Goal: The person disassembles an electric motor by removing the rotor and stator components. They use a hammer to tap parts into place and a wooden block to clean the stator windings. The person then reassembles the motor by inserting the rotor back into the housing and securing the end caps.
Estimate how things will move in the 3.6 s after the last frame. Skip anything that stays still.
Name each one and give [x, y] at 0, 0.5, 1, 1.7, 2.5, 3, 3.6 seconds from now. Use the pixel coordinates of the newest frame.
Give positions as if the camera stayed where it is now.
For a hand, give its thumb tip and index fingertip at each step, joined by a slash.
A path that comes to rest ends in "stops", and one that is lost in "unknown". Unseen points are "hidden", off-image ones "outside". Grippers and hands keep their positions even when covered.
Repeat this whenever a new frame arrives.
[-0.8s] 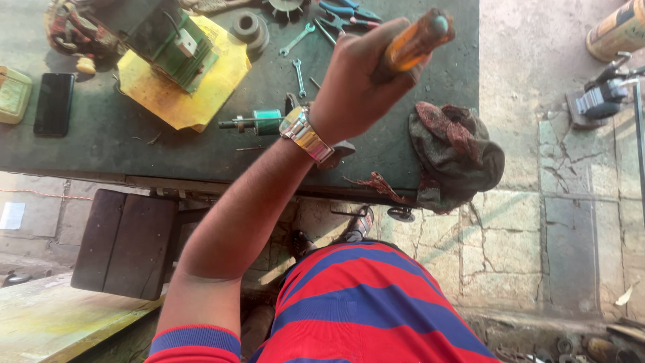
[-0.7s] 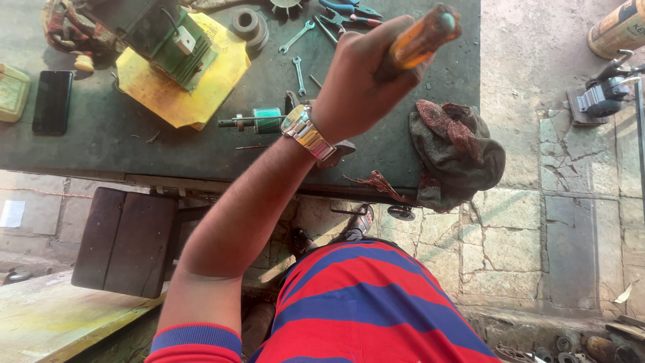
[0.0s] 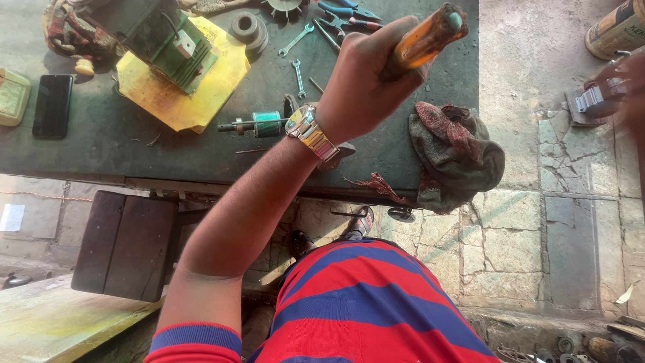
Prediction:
orange-handled screwdriver: [425, 40] [424, 35] [420, 33] outside [324, 7] [357, 27] [362, 29]
metal hammer: hidden hidden hidden [566, 111] [422, 195] stops
left hand: [428, 68]/[421, 53] [419, 63]/[420, 37] [417, 56]/[411, 42] outside outside/[356, 19] [382, 26]/[382, 28] [390, 30]/[391, 33]
right hand: [537, 110]/[532, 86] [541, 114]/[534, 87] [539, 119]/[533, 89] [528, 154]/[534, 141] [414, 202]/[421, 212] stops

